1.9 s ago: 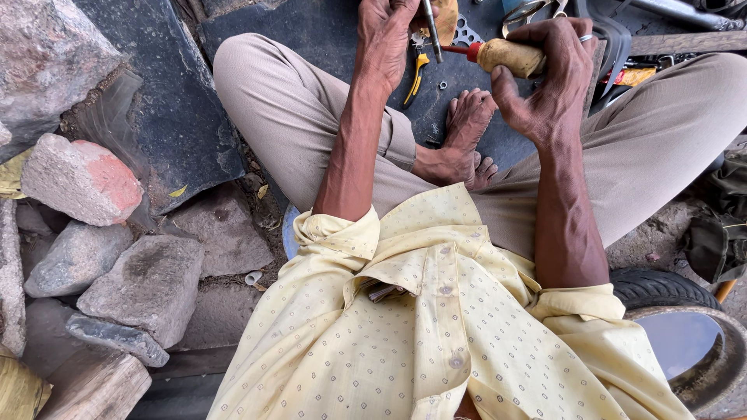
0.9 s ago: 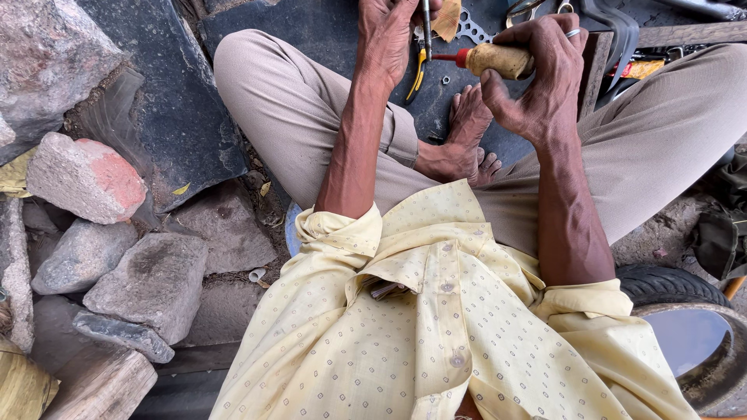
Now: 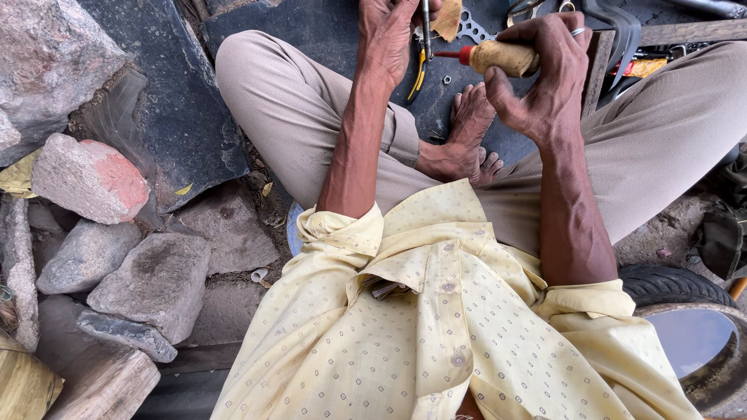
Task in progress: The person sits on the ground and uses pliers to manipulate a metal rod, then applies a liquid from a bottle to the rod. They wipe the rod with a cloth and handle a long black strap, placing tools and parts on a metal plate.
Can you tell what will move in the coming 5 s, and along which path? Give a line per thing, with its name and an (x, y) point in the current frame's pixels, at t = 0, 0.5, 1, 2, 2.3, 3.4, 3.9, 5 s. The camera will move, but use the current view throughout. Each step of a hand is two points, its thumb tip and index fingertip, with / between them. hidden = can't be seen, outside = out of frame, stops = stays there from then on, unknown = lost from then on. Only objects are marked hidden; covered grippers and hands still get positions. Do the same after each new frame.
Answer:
oil bottle with red nozzle: (500, 57) (506, 51) (489, 57) (484, 58) (483, 54) (479, 54) (477, 55) (472, 59)
left hand: outside outside/(423, 0) outside (417, 5)/(417, 3) stops
right hand: (498, 78)/(507, 48) (505, 73)/(515, 43) (490, 79)/(499, 47) (492, 76)/(497, 49) (491, 73)/(497, 44) (488, 73)/(490, 45) (485, 75)/(487, 46) (478, 76)/(485, 47)

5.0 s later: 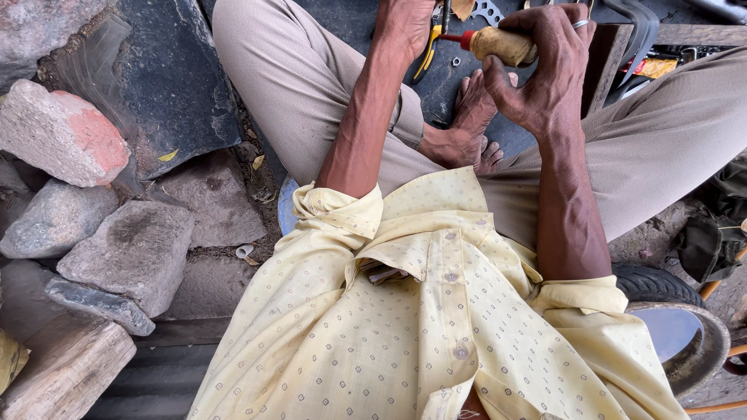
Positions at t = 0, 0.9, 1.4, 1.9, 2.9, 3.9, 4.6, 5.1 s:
thin metal rod: (446, 10) (438, 11) (441, 14) (439, 17) (444, 7) outside outside outside
oil bottle with red nozzle: (498, 44) (515, 38) (510, 44) (512, 45) (517, 40) outside outside outside
right hand: (503, 63)/(514, 33) (518, 60)/(528, 29) (513, 65)/(523, 37) (513, 62)/(525, 35) (516, 56)/(533, 31) outside unknown

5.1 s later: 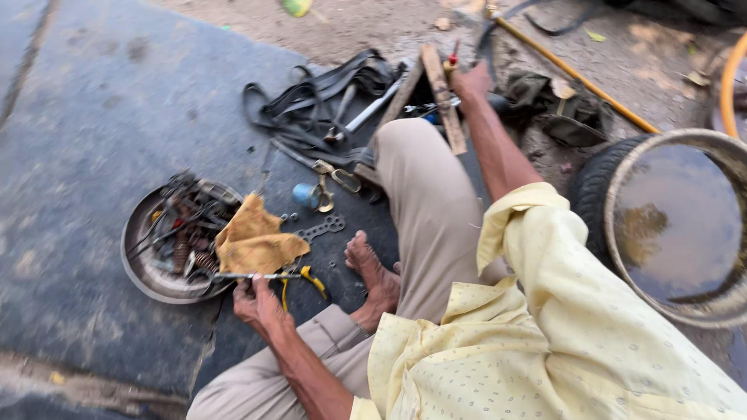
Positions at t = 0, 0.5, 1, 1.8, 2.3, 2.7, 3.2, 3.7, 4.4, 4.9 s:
thin metal rod: (257, 276) (239, 259) (230, 264) (227, 267) (221, 272) (208, 280) (211, 274) (208, 272) (265, 248) (268, 233)
oil bottle with red nozzle: (452, 68) (431, 89) stops
yellow-orange cloth: (257, 240) (257, 240) (257, 240) (257, 240) (257, 240) (257, 240) (255, 222) (255, 226) (276, 227) (249, 244)
left hand: (257, 274)/(253, 276) (235, 258)/(232, 257) (228, 264)/(228, 264) (224, 263)/(223, 261) (218, 274)/(220, 273) (200, 282)/(205, 281) (204, 276)/(209, 274) (204, 277)/(205, 269) (260, 245)/(264, 244) (272, 239)/(276, 235)
right hand: (452, 66)/(473, 60) (242, 123)/(230, 101) outside outside (203, 338)/(185, 323) (287, 248)/(268, 225) (287, 214)/(297, 218) (289, 208)/(290, 207) (305, 214)/(306, 210) (280, 235)/(281, 226)

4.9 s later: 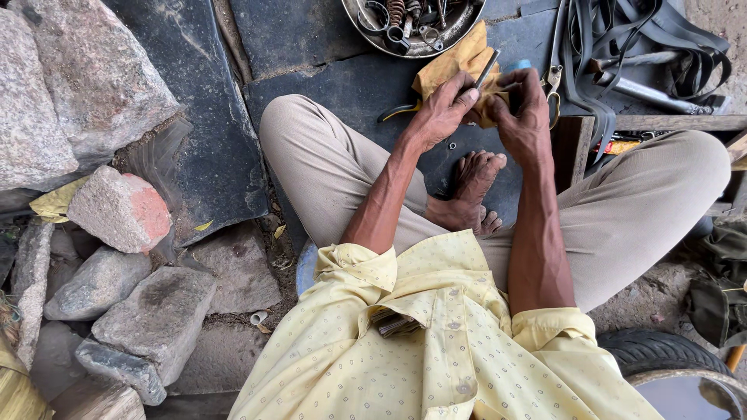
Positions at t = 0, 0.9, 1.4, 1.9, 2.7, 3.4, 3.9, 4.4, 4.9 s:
thin metal rod: (477, 82) (475, 77) (432, 59) (457, 57) (454, 58) (460, 61) (440, 56) (455, 58) (458, 57)
yellow-orange cloth: (462, 72) (457, 72) (469, 69) (463, 62) (453, 65) (440, 62) (469, 61) stops
left hand: (476, 91)/(476, 91) (476, 83)/(470, 80) (436, 66)/(440, 72) (457, 60)/(452, 58) (457, 63)/(450, 64) (462, 63)/(452, 55) (445, 63)/(441, 60) (457, 63)/(450, 65) (458, 69)/(452, 70)
right hand: (492, 98)/(502, 93) (492, 92)/(506, 102) (605, 66)/(538, 67) (475, 84)/(477, 83) (478, 81)/(484, 86) (476, 90)/(486, 93) (487, 98)/(492, 86) (477, 94)/(484, 76) (481, 86)/(488, 82)

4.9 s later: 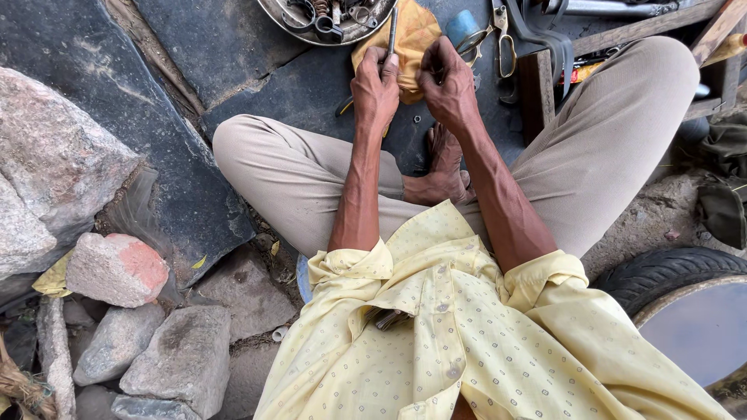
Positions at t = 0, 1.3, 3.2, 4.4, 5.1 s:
thin metal rod: (391, 44) (364, 54) (591, 88) hidden hidden
left hand: (394, 57)/(390, 59) (354, 51)/(361, 46) (611, 58)/(601, 35) unknown
right hand: (420, 69)/(426, 63) (437, 60)/(443, 48) (613, 169)/(626, 162) (555, 140)/(570, 132) (515, 95)/(536, 83)

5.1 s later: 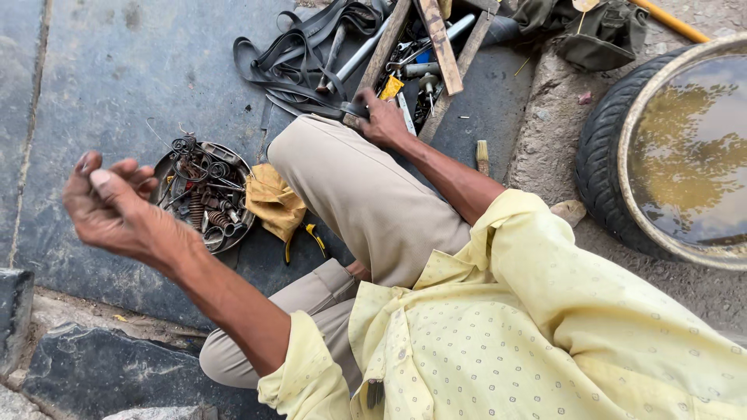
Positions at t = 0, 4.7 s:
yellow-orange cloth: (274, 201) (306, 191)
left hand: (107, 172)/(100, 158) (269, 239)/(245, 245)
right hand: (360, 120)/(365, 98) (320, 162)/(317, 160)

